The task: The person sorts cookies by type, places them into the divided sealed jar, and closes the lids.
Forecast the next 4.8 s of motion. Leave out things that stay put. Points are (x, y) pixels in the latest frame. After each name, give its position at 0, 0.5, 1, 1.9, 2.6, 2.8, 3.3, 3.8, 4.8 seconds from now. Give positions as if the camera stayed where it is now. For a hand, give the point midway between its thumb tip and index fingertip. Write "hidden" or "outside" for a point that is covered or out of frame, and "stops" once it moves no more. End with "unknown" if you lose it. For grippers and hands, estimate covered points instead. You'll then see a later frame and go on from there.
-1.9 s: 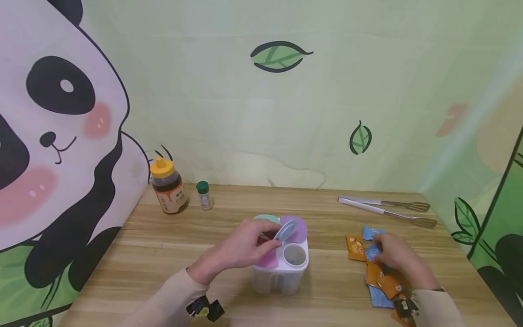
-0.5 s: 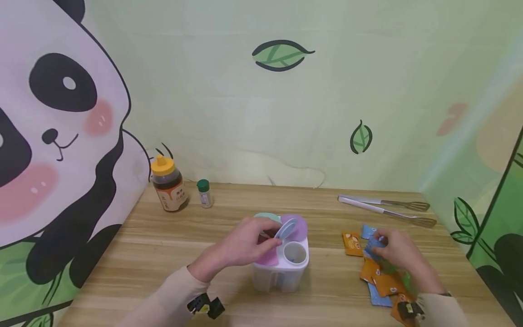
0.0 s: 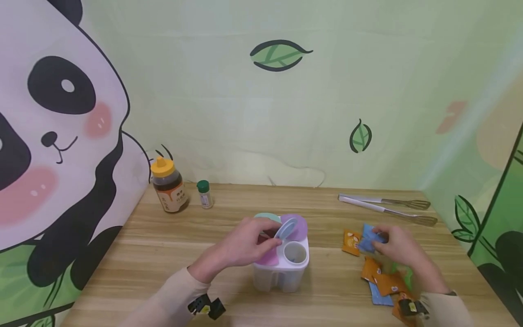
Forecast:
blue cookie packet: (369, 243) (358, 234) (349, 231) (337, 228) (326, 231) (322, 232) (312, 239) (300, 246) (295, 254)
right hand: (360, 233) (350, 226) (342, 224) (332, 224) (323, 226) (321, 228) (311, 232) (300, 237) (293, 246)

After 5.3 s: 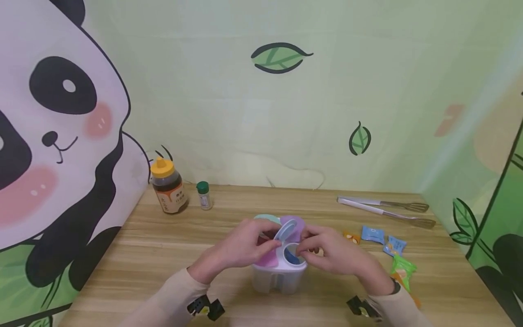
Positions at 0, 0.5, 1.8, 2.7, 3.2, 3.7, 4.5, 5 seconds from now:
right hand: (293, 248) (302, 236) (339, 213) (353, 218) (357, 222) (361, 225) (362, 233) (361, 234)

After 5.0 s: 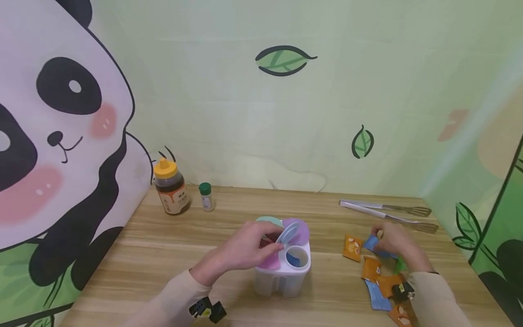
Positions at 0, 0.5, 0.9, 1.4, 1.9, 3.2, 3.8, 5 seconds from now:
blue cookie packet: (373, 243) (372, 243) (366, 238) (357, 235) (349, 232) (324, 237) (311, 244) (297, 254)
right hand: (363, 237) (364, 236) (357, 232) (346, 227) (339, 225) (319, 228) (308, 234) (296, 246)

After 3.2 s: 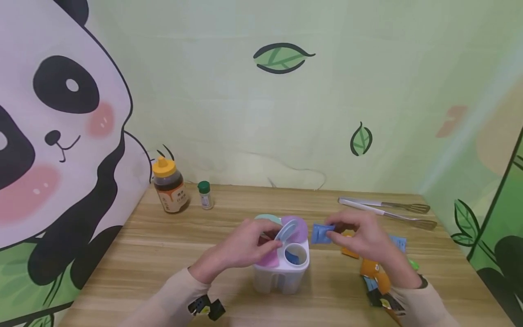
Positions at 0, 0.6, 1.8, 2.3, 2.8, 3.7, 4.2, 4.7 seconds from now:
blue cookie packet: (323, 234) (310, 241) (296, 252) (294, 253) stops
right hand: (317, 225) (306, 232) (294, 244) (294, 247) (291, 264) (300, 244) (313, 230) (332, 221)

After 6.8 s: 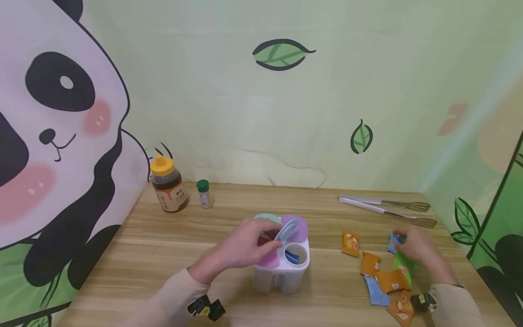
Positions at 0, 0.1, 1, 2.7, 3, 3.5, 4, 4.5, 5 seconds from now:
blue cookie packet: (396, 243) (396, 242) (396, 242) (379, 230) (371, 227) (356, 224) (342, 226) (327, 234) (309, 243)
right hand: (382, 233) (383, 234) (384, 235) (369, 221) (361, 218) (348, 215) (335, 216) (321, 223) (304, 230)

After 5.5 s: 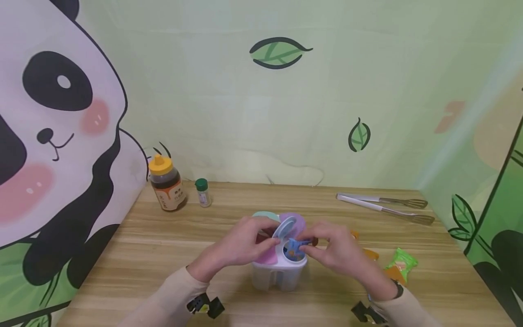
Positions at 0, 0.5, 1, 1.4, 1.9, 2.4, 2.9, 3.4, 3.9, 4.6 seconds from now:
right hand: (293, 239) (291, 248) (297, 254) (303, 256) (299, 249) (305, 240) (316, 236) (329, 239) (340, 246) (350, 262)

